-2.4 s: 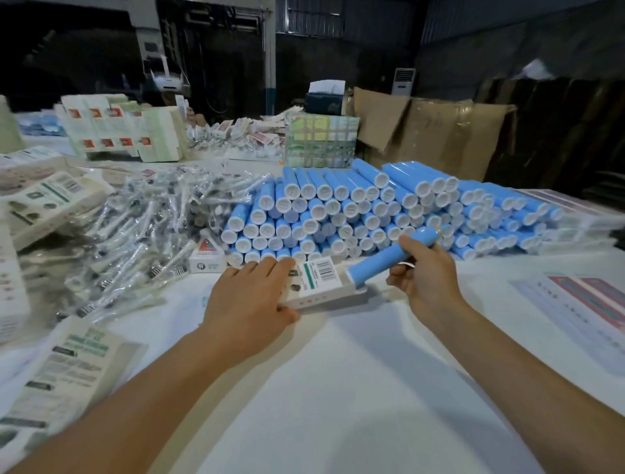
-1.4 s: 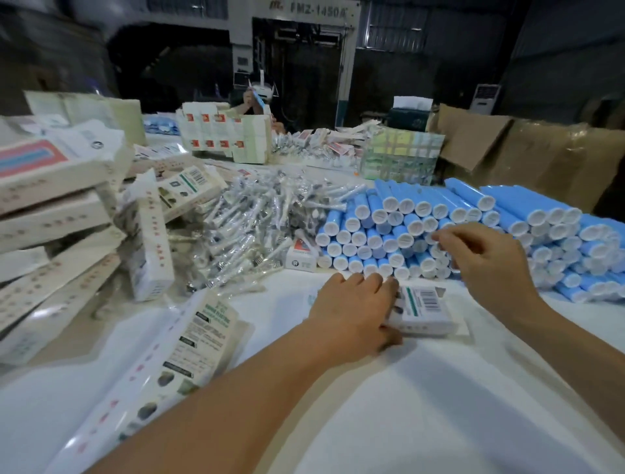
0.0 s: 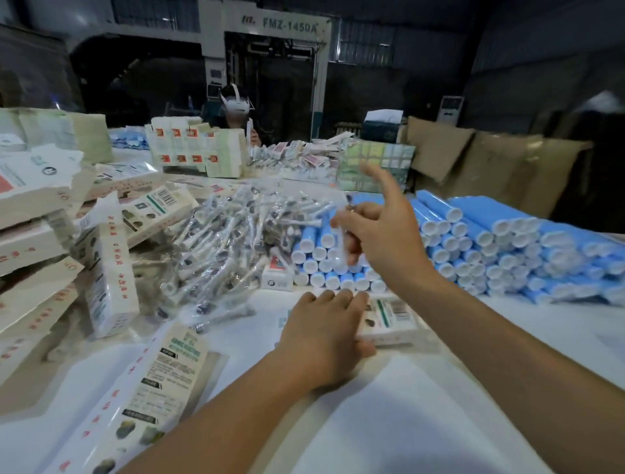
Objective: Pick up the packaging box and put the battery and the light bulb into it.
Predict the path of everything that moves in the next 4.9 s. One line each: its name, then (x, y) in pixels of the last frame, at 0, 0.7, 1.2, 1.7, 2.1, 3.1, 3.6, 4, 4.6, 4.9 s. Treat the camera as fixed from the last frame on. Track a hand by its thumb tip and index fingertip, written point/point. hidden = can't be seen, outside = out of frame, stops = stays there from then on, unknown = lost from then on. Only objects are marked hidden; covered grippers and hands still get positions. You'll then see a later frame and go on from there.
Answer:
white and pink product box (first): (356, 321) (353, 312) (346, 301) (352, 309) (348, 314) (353, 315) (357, 308) stops
small white part in clear wrapper (first): (342, 239) (416, 296) hidden hidden hidden hidden hidden hidden hidden hidden
left hand: (376, 339)/(363, 286) (383, 325)/(364, 274) (368, 308)/(347, 262) (377, 322)/(361, 271) (382, 326)/(364, 272) (394, 328)/(374, 274) (388, 321)/(371, 266) (386, 330)/(369, 275) stops
right hand: (337, 212)/(348, 177) (412, 285)/(419, 293) (406, 293)/(405, 291) (403, 297)/(415, 262) (403, 299)/(399, 296) (401, 286)/(389, 289) (418, 292)/(402, 279) (420, 288)/(400, 281) (414, 288)/(397, 297) (414, 289)/(397, 281)

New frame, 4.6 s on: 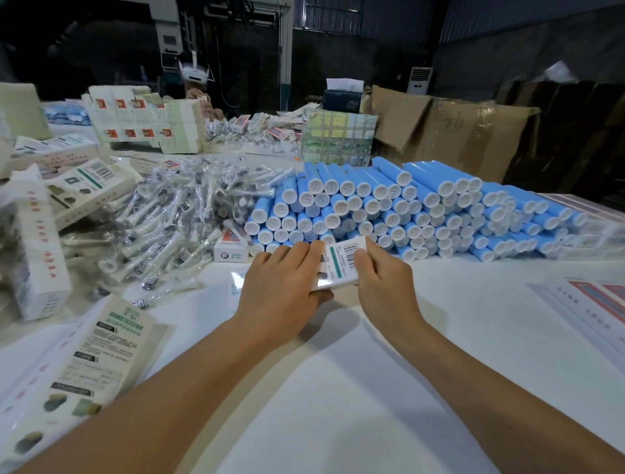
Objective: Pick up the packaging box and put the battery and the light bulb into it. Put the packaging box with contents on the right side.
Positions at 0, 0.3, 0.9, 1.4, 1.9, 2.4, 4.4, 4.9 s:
white and pink product box (first): (305, 273) (305, 274) (302, 280) (296, 271) (294, 250) (301, 264) hidden hidden
white and pink product box (second): (37, 246) (37, 246) (37, 246) (37, 246) (37, 246) (37, 246) (37, 246) (7, 250)
left hand: (331, 293)/(315, 240) (332, 294)/(315, 243) (342, 286)/(324, 235) (333, 278)/(313, 227) (297, 212)/(308, 221) (284, 232)/(311, 245) unknown
right hand: (359, 249)/(344, 259) (360, 250)/(345, 243) (357, 248)/(352, 247) (351, 250)/(352, 256) (343, 241)/(335, 236) (301, 285)/(307, 237) (15, 222)/(43, 207) outside

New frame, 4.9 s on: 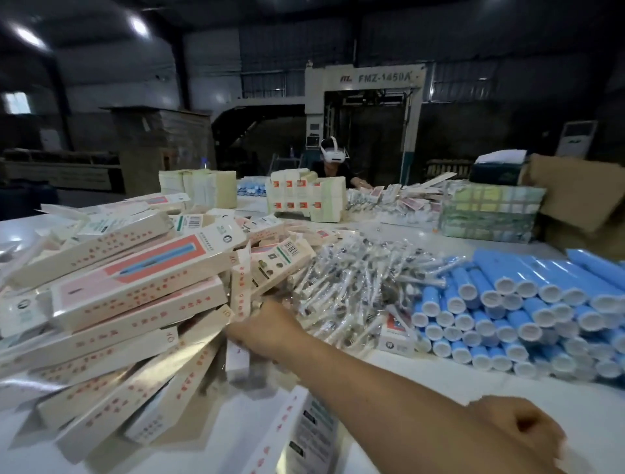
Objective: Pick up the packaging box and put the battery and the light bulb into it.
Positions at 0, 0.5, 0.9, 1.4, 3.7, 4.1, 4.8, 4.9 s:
white and pink product box (second): (239, 313) (489, 304) (512, 400) (458, 401) (452, 400) (472, 394) (495, 401) (489, 406)
small white part in clear wrapper (second): hidden hidden hidden hidden (451, 307) (624, 385) hidden hidden
right hand: (221, 327)/(231, 325) (513, 342)/(502, 323) (536, 438)/(540, 431) (624, 262)/outside (452, 288)/(455, 284) outside outside outside

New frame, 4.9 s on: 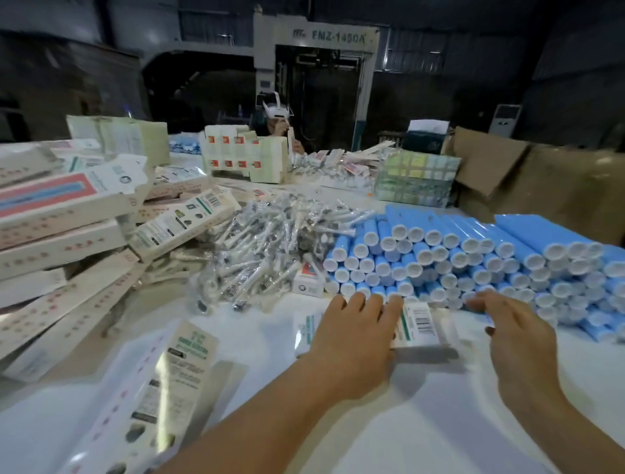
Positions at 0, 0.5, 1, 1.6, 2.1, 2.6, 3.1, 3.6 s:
white and pink product box (second): (371, 329) (355, 313) (367, 326) (374, 317) (381, 335) (382, 325) (383, 326) (375, 333)
left hand: (400, 338)/(399, 284) (387, 322)/(379, 263) (404, 338)/(401, 279) (406, 328)/(397, 271) (429, 349)/(421, 285) (410, 351)/(403, 290) (401, 358)/(398, 295) (413, 349)/(403, 286)
right hand: (484, 299)/(464, 299) (442, 314)/(440, 301) (423, 318)/(445, 277) (456, 299)/(485, 276) (437, 316)/(422, 308) (451, 312)/(439, 290) (448, 312)/(440, 283) (445, 315)/(438, 313)

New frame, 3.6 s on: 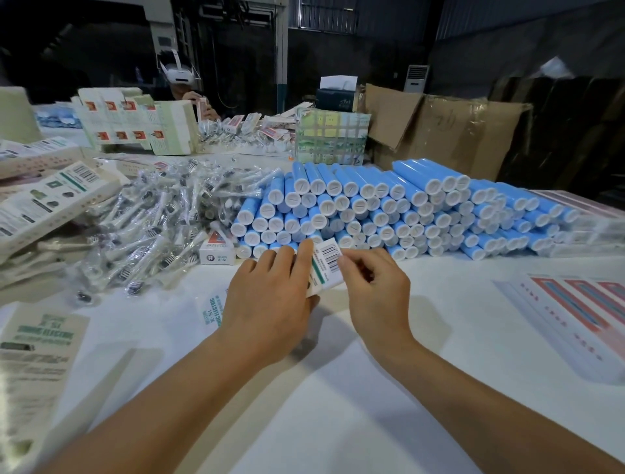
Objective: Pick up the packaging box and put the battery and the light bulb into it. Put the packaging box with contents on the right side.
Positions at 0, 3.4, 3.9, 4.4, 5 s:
white and pink product box (third): hidden hidden (238, 284) (289, 323) (297, 301)

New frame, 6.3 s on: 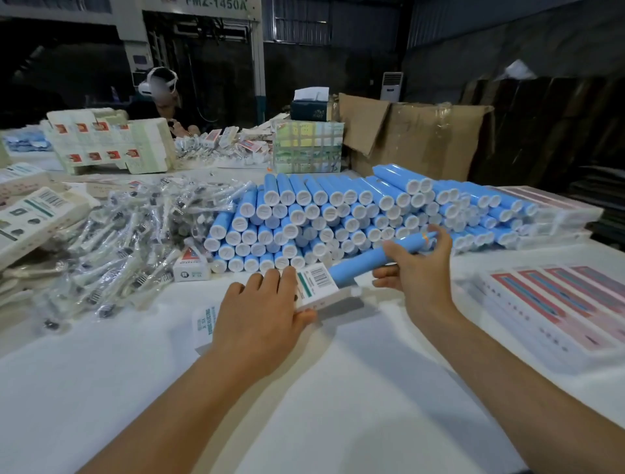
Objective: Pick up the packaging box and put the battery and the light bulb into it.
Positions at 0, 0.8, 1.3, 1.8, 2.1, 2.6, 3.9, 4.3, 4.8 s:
small white part in clear wrapper (third): hidden hidden hidden (276, 210) (355, 267) hidden hidden hidden hidden
left hand: (317, 301)/(292, 258) (303, 311)/(285, 273) unknown
right hand: (386, 244)/(420, 223) (275, 230)/(267, 245) unknown

